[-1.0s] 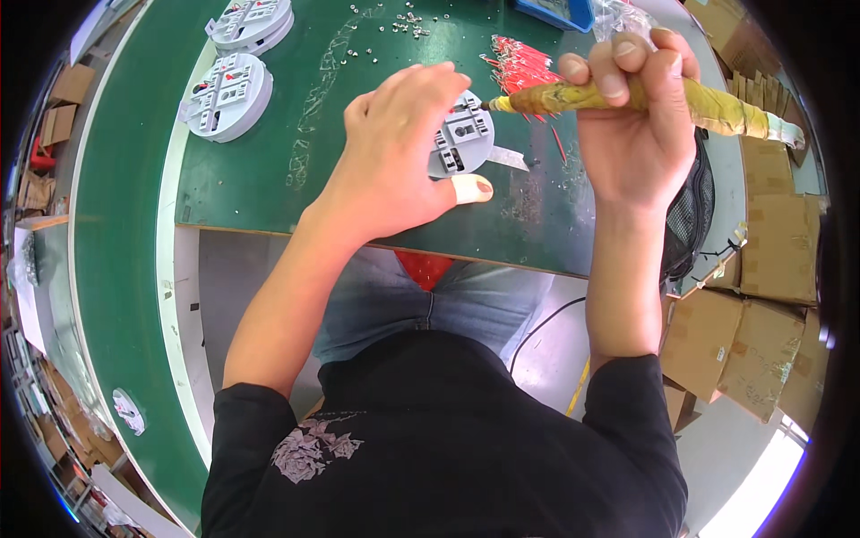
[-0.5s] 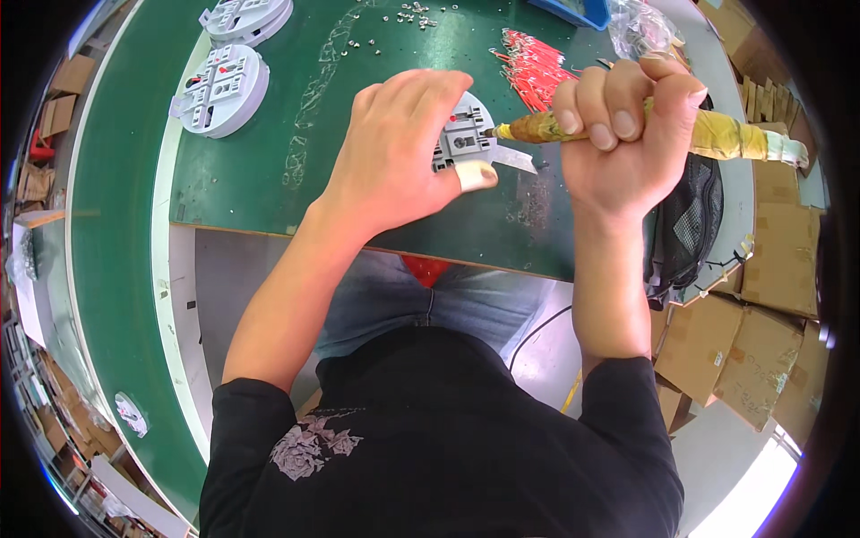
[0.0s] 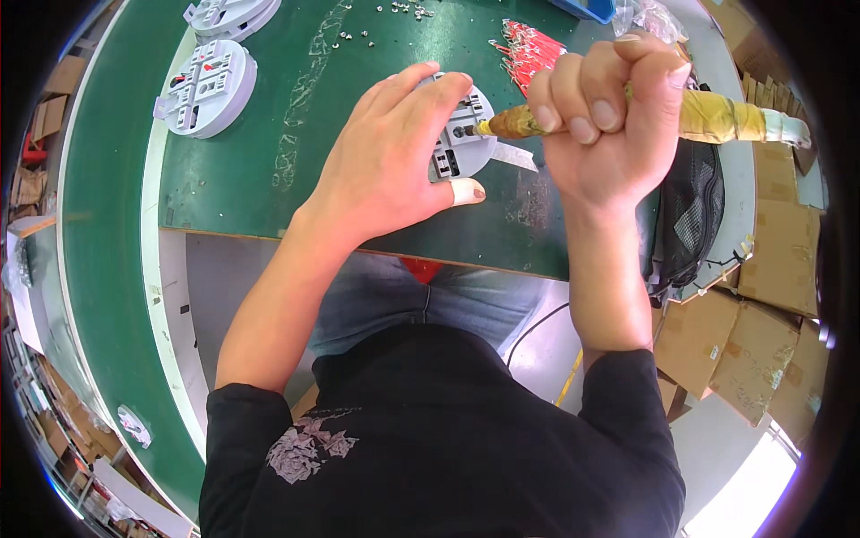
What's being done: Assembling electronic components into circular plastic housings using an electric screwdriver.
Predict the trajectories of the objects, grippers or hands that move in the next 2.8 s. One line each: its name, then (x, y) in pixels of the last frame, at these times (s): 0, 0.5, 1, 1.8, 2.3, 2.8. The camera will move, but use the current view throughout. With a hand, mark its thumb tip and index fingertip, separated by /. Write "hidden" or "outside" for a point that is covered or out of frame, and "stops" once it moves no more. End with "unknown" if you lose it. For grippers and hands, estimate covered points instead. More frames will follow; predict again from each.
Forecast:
round gray plastic housing: (451, 126) (451, 131) (458, 136) (459, 192) (503, 221) (487, 265)
yellow tape-wrapped electric screwdriver: (645, 116) (576, 47) (560, 52) (696, 236) (637, 209) (656, 255)
left hand: (472, 185)/(472, 91) (470, 187)/(467, 101) (480, 188)/(471, 91) (291, 148)/(450, 65) (493, 295)/(486, 123) (419, 312)/(504, 139)
right hand: (692, 83)/(628, 45) (500, 14)/(471, 24) (425, 31)/(446, 30) (603, 195)/(574, 167) (556, 179)/(534, 173) (575, 238)/(572, 183)

